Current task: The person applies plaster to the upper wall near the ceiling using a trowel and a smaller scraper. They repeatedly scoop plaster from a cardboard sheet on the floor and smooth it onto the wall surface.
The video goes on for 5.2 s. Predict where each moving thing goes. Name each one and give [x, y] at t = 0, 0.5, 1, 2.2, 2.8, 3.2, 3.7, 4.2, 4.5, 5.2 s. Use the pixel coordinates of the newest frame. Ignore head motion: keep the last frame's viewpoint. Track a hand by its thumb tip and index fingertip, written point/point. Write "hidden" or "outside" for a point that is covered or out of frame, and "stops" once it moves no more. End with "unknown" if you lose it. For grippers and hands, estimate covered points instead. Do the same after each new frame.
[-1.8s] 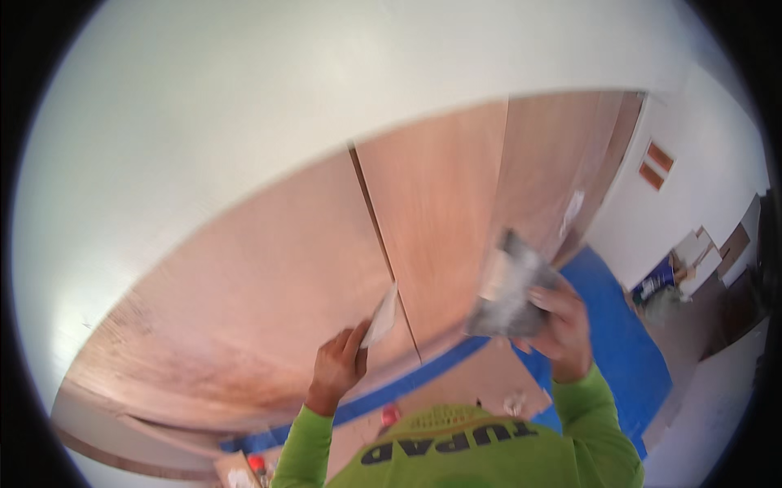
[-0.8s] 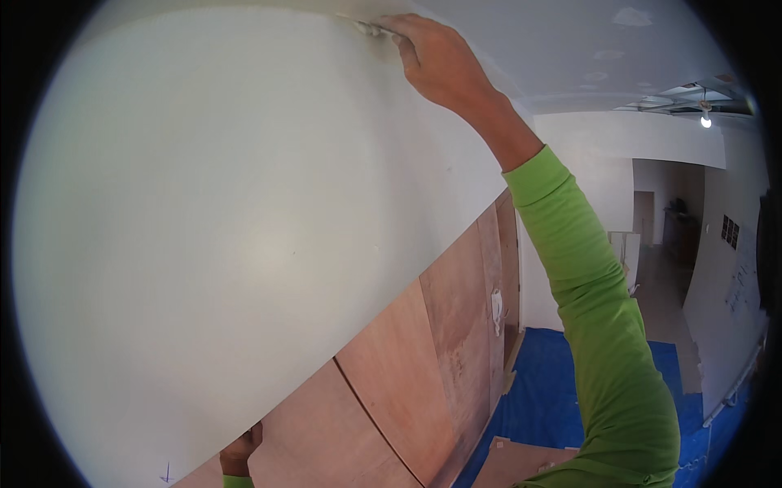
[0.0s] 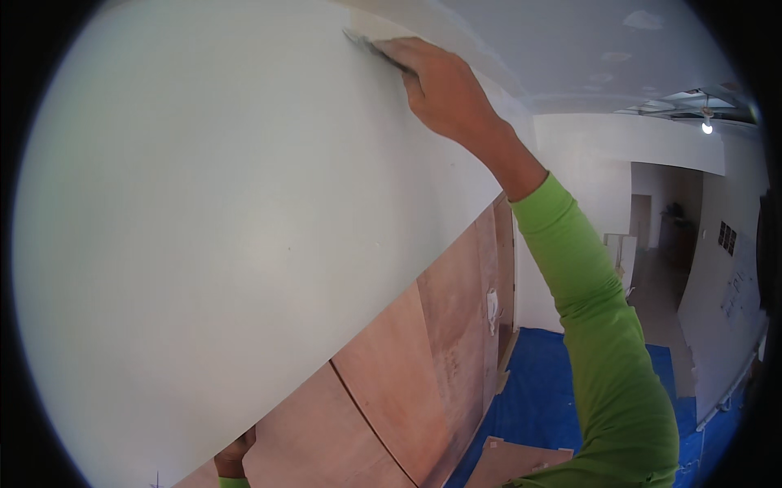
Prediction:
flat rectangular metal scraper: [381, 54] [382, 18] [374, 27] [332, 18] [343, 14] [307, 3] [295, 2] [310, 68] [318, 12] [436, 431]
left hand: [247, 416]/[239, 401] [246, 416]/[233, 399] [245, 420]/[232, 400] [247, 410]/[233, 391] [243, 409]/[225, 387] [240, 405]/[227, 386] [238, 405]/[228, 386] [245, 401]/[234, 382] [240, 403]/[226, 384] [379, 468]/[396, 460]
right hand: [406, 64]/[383, 44] [415, 29]/[394, 12] [408, 42]/[383, 21] [367, 30]/[347, 12] [374, 22]/[347, 6] [343, 7]/outside [330, 8]/outside [346, 84]/[317, 63] [341, 21]/[320, 1] [455, 438]/[425, 428]

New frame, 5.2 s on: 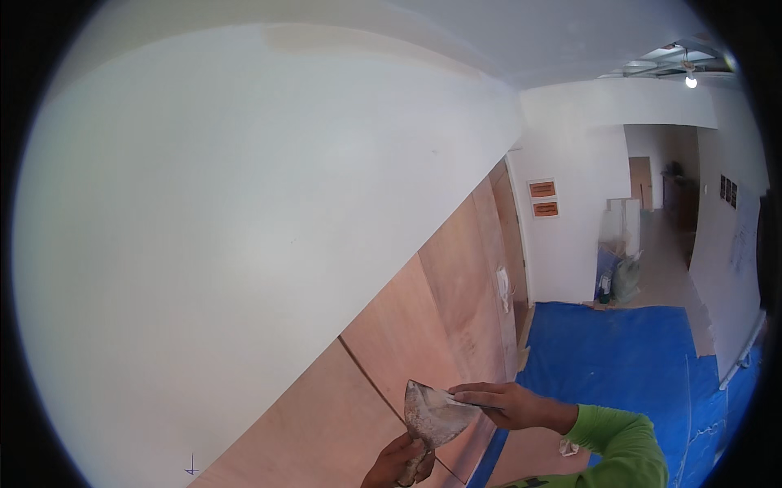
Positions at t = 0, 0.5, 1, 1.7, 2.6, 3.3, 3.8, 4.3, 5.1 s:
wide putty knife with handle: [430, 421] [446, 426] [436, 425] [405, 440] hidden hidden hidden hidden hidden
flat rectangular metal scraper: [464, 399] [476, 410] [468, 394] [457, 391] [291, 35] [280, 42] [303, 52] [257, 46] [264, 34]
left hand: [412, 446]/[428, 437] [443, 443]/[436, 432] [432, 450]/[437, 444] [398, 473]/[391, 449] [254, 430]/[242, 413] [253, 422]/[244, 407] [260, 424]/[251, 412] [256, 422]/[249, 409] [253, 422]/[246, 409]
right hand: [483, 405]/[454, 396] [484, 401]/[470, 406] [479, 391]/[464, 387] [472, 379]/[444, 382] [322, 40]/[300, 27] [314, 48]/[288, 35] [336, 62]/[308, 50] [294, 51]/[277, 34] [298, 35]/[277, 21]

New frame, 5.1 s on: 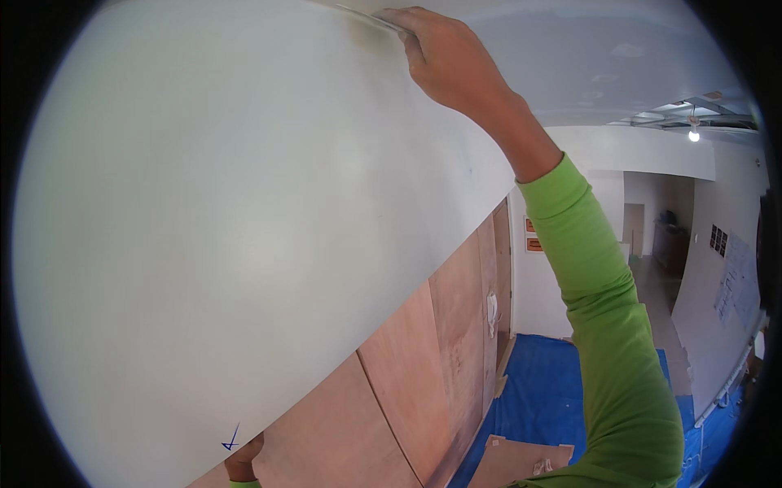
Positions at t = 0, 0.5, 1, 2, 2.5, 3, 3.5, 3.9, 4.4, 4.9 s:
wide putty knife with handle: hidden hidden hidden [425, 441] [393, 435] [275, 427] hidden hidden hidden hidden
flat rectangular metal scraper: [376, 21] [366, 10] [389, 52] [484, 407] [462, 403] [388, 74] [349, 44] [327, 39] [365, 83] [324, 30]
left hand: [257, 417]/[251, 404] [253, 414]/[246, 400] [257, 415]/[251, 402] [424, 463]/[424, 460] [381, 452]/[377, 439] [272, 432]/[266, 416] [272, 435]/[264, 423] [272, 429]/[263, 421] stops
right hand: [413, 34]/[391, 13] [402, 26]/[383, 8] [414, 64]/[392, 43] [496, 416]/[474, 400] [481, 391]/[459, 390] [419, 96]/[394, 71] [384, 56]/[365, 33] [369, 54]/[352, 32] [402, 95]/[375, 73] [362, 38]/[344, 20]

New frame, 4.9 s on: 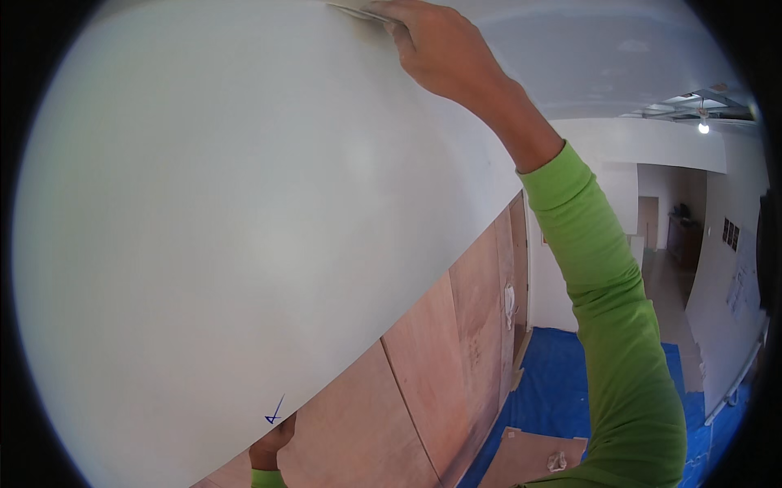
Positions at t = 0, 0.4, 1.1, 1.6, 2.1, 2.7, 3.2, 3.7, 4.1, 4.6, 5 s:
wide putty knife with handle: hidden hidden hidden hidden hidden [410, 473] [410, 485] outside outside outside outside
flat rectangular metal scraper: [364, 13] [334, 12] [344, 10] [334, 7] [359, 52] [468, 443] [468, 457] [466, 479] [447, 465] [333, 485] [325, 482]
left hand: [292, 407]/[285, 397] [285, 401]/[278, 394] [281, 402]/[274, 390] [281, 400]/[272, 392] [284, 403]/[278, 389] [394, 481]/[399, 487] outside outside outside outside outside
right hand: [400, 21]/[381, 6] [375, 22]/[360, 8] [381, 19]/[361, 4] [364, 14]/outside [390, 61]/[362, 42] [485, 450]/[462, 436] [482, 472]/[462, 453] [466, 482]/[450, 479] [444, 466]/[445, 468] [332, 483]/[328, 481] [326, 479]/[321, 472]

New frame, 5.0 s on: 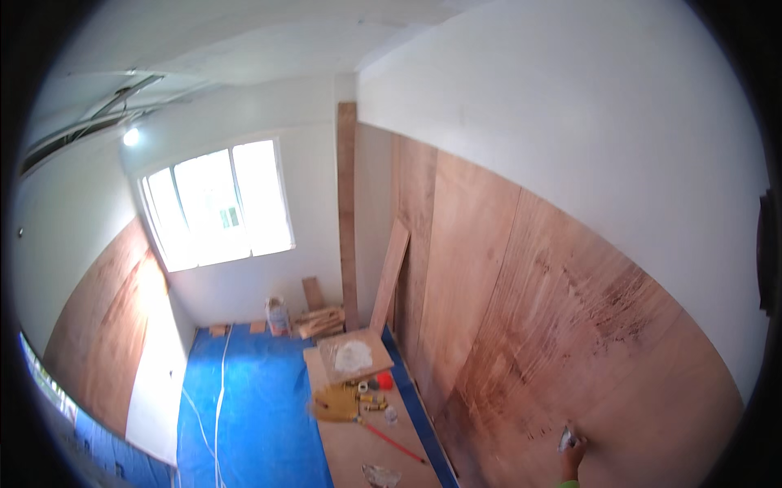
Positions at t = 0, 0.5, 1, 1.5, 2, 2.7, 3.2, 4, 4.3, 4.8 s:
wide putty knife with handle: [381, 477] [313, 436] [298, 459] [289, 451] [272, 414] [322, 364] [323, 368] [320, 368] [319, 368] [327, 365]
flat rectangular metal scraper: [567, 439] [528, 396] [486, 349] [518, 324] [525, 324] [362, 350] [342, 342] [346, 348] stops
left hand: [383, 484]/[385, 479] [333, 441]/[335, 443] [314, 465]/[312, 468] [306, 460]/[304, 462] [287, 423]/[285, 426] [331, 366]/[331, 370] [333, 364]/[330, 365] [332, 362]/[325, 368] [331, 361]/[325, 367] [336, 359]/[333, 363]
right hand: [570, 441]/[576, 437] [526, 410]/[530, 406] [487, 346]/[489, 344] [517, 318]/[527, 318] [525, 318]/[535, 318] [364, 348]/[364, 349] [343, 344]/[345, 345] [343, 352]/[345, 352] [351, 350]/[352, 350] [350, 353]/[349, 351]

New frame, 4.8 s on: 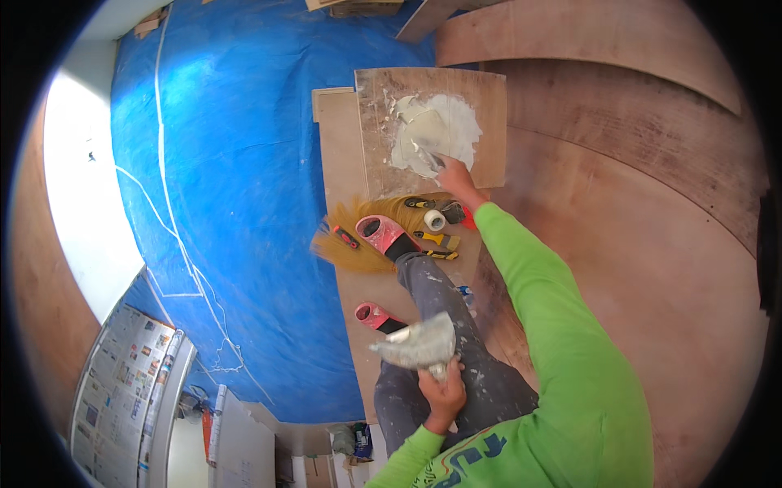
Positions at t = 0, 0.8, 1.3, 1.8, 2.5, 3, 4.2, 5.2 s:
wide putty knife with handle: [423, 345] hidden hidden outside outside outside outside outside
flat rectangular metal scraper: [428, 156] hidden hidden outside outside outside outside outside
left hand: [453, 360]/[440, 351] outside outside outside outside outside outside outside

